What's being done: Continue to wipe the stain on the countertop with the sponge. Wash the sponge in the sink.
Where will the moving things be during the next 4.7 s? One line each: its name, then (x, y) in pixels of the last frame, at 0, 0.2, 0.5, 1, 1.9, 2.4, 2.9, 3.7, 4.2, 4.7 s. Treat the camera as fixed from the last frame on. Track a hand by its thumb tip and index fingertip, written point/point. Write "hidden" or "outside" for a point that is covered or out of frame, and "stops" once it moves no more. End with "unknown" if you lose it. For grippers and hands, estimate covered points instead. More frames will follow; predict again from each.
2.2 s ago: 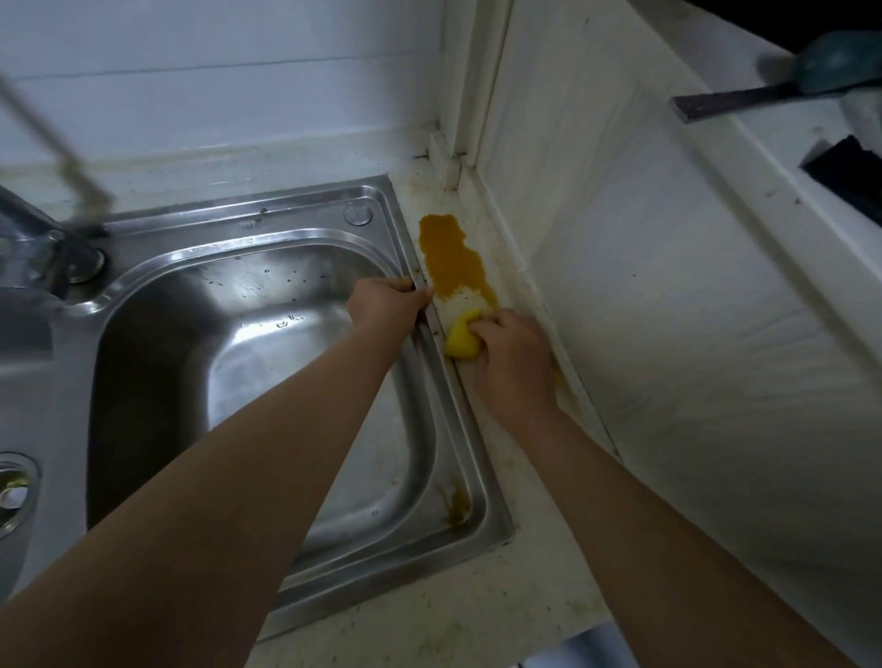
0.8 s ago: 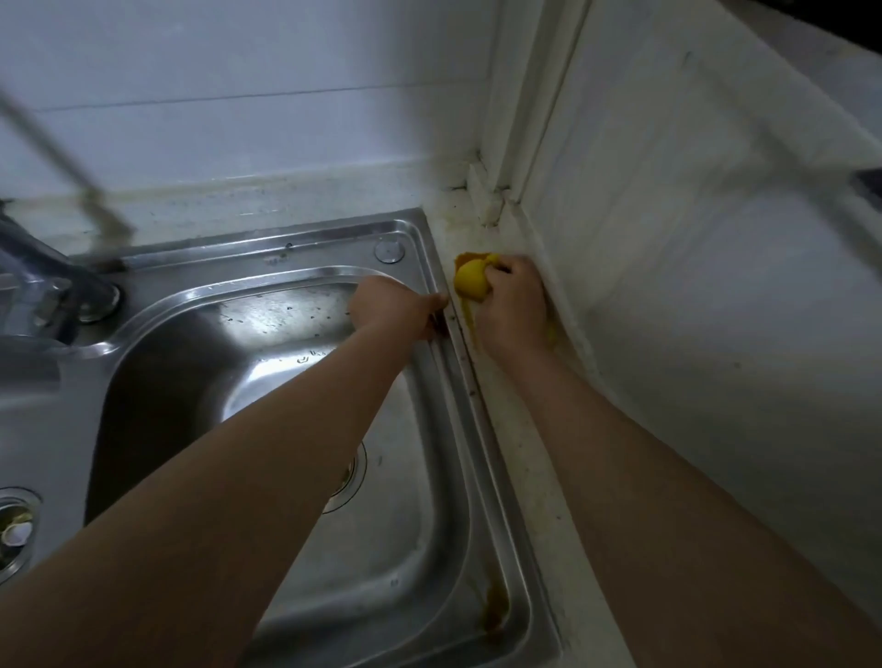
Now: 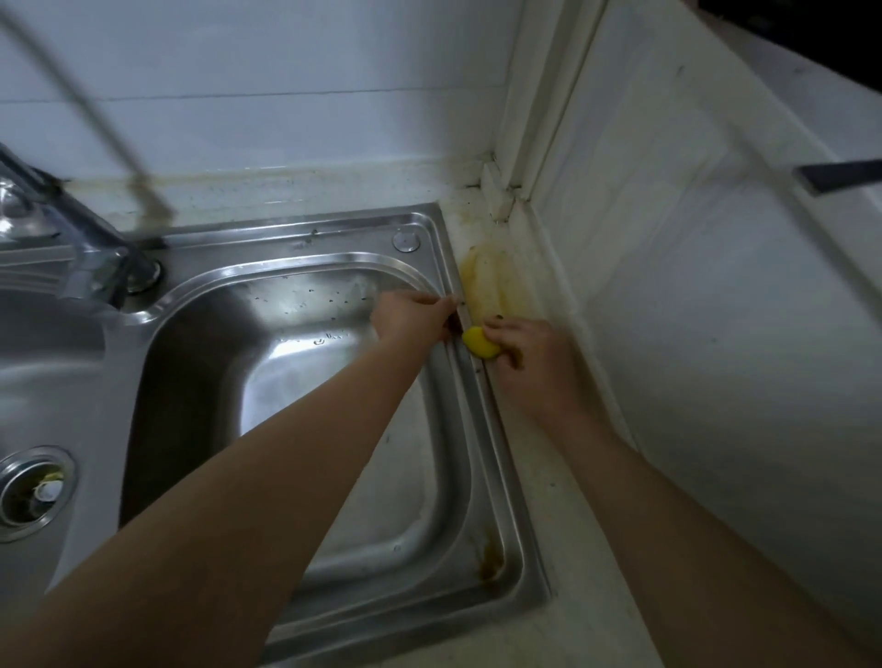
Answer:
yellow sponge: (481, 342) (493, 391) (384, 507) outside outside outside outside outside outside outside
metal faucet lever: (108, 275) (108, 275) (108, 275) (108, 275) (79, 301) (91, 298) (102, 296) stops
left hand: (460, 295)/(452, 308) (481, 329)/(477, 362) (347, 417)/(378, 476) outside outside outside outside outside outside outside
right hand: (501, 352)/(486, 322) (515, 404)/(490, 376) (372, 466)/(350, 457) (27, 320)/(89, 292) (51, 307)/(87, 307) outside outside outside outside outside

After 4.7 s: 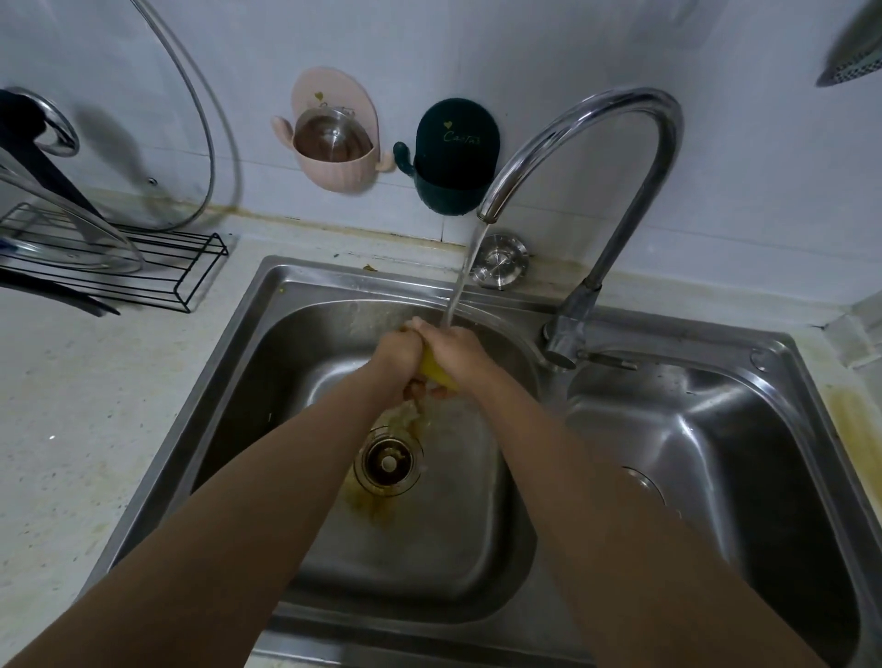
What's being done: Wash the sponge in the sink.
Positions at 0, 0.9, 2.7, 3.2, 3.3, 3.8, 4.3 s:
yellow sponge: (433, 364) (442, 356) (430, 389) (471, 354) (477, 354) (479, 365) (465, 400)
metal faucet lever: (611, 361) (611, 361) (611, 361) (610, 362) (620, 358) (605, 337) (622, 346)
left hand: (413, 332)/(431, 353) (404, 326)/(434, 361) (428, 345)/(429, 360) (461, 316)/(454, 335) (472, 324)/(458, 339) (468, 333)/(459, 352) (443, 369)/(453, 372)
right hand: (412, 322)/(418, 343) (441, 324)/(438, 344) (432, 333)/(425, 348) (573, 335)/(591, 362) (612, 349)/(625, 369) (615, 337)/(631, 342) (450, 355)/(446, 370)

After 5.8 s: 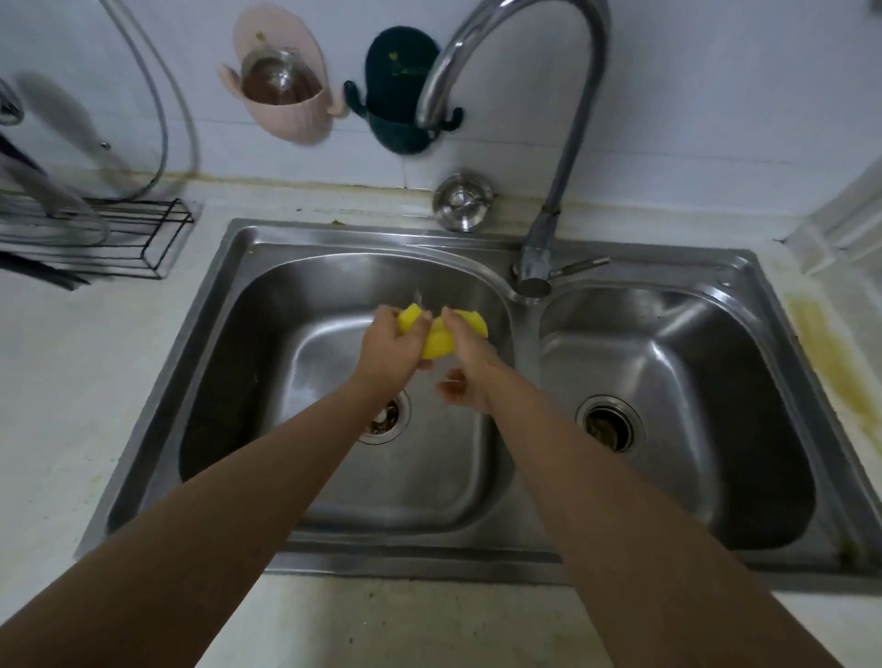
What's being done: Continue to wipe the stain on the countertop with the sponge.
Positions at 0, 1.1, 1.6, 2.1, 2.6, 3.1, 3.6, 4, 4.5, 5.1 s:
yellow sponge: (441, 331) (851, 278) (792, 298) (783, 268) (789, 294) (795, 305) (831, 362) (824, 353) (846, 403) (862, 425)
left hand: (428, 310)/(414, 317) (753, 303)/(737, 320) (745, 305)/(717, 321) (749, 306)/(732, 318) (749, 305)/(732, 316) (758, 322)/(741, 333) (808, 365)/(769, 362) (796, 352)/(761, 359) (806, 364)/(785, 379) (826, 401)/(816, 414)
right hand: (434, 306)/(439, 341) (865, 283)/(849, 273) (806, 307)/(797, 298) (799, 290)/(781, 279) (804, 313)/(790, 307) (807, 327)/(792, 320) (834, 386)/(832, 387) (833, 380)/(818, 372) (872, 431)/(858, 429) outside/(859, 437)

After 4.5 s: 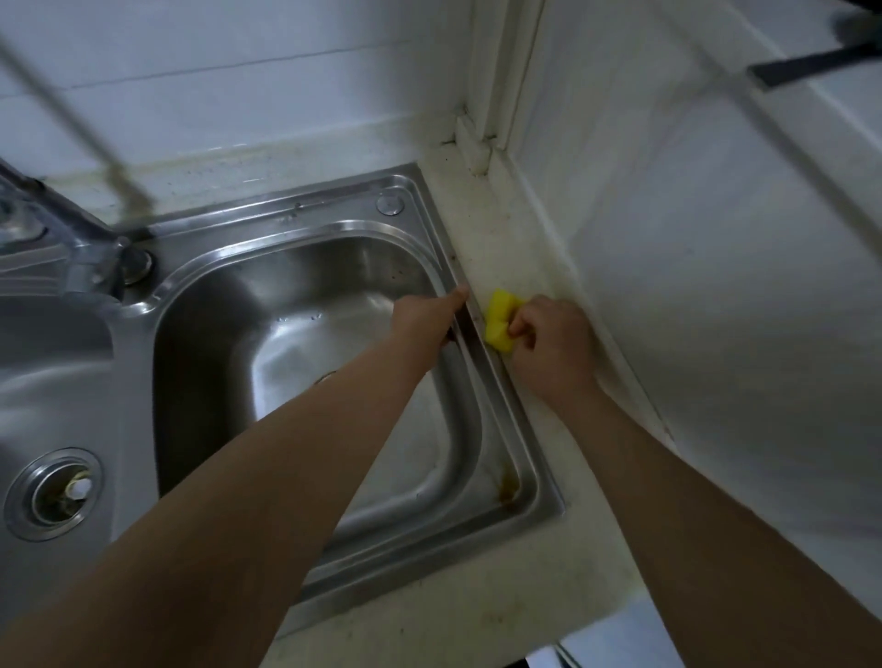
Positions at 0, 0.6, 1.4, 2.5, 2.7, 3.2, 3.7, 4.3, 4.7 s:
yellow sponge: (502, 320) (516, 340) (564, 453) (552, 548) (528, 567) (554, 545) (458, 618) (487, 584) (466, 601)
left hand: (468, 285)/(446, 311) (489, 322)/(474, 343) (516, 381)/(476, 393) (489, 532)/(462, 505) (474, 532)/(459, 504) (466, 536)/(451, 507) (422, 561)/(400, 524) (286, 659)/(172, 658) outside
right hand: (527, 342)/(518, 343) (533, 362)/(520, 352) (591, 472)/(574, 466) (578, 578)/(561, 531) (536, 604)/(524, 562) (574, 561)/(562, 526) outside/(456, 619) (495, 624)/(498, 580) (459, 645)/(468, 604)

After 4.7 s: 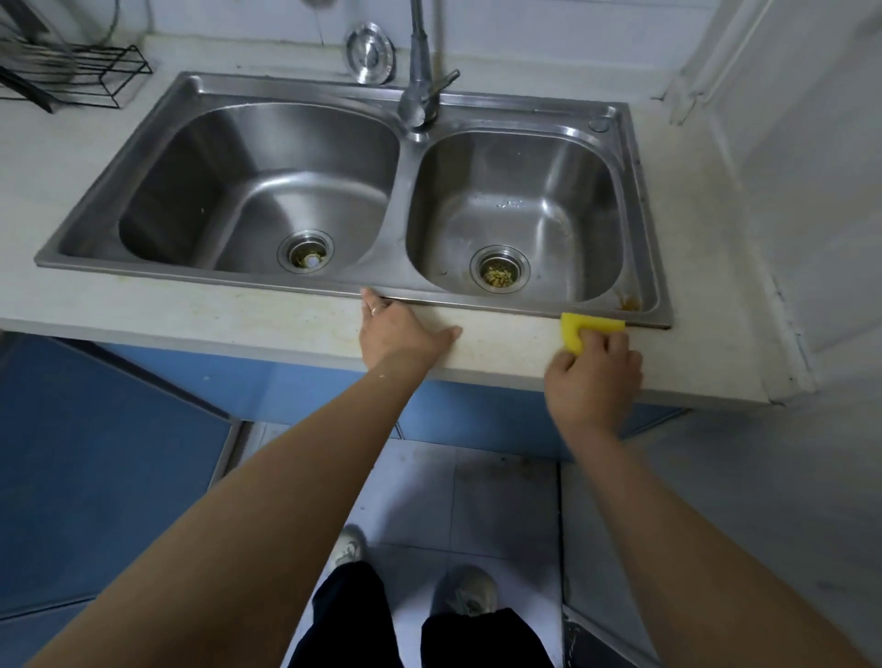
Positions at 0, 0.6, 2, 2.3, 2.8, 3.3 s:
yellow sponge: (590, 331) (338, 302) (97, 271) (11, 287) (122, 233) (261, 257)
left hand: (458, 321)/(392, 304) (183, 278)/(129, 271) (4, 261)/(10, 257) outside (111, 193)/(106, 215) (246, 227)/(244, 241)
right hand: (576, 352)/(586, 343) (306, 312)/(329, 304) (81, 291)/(101, 276) (16, 282)/(3, 280) (108, 191)/(102, 201) (277, 247)/(294, 247)

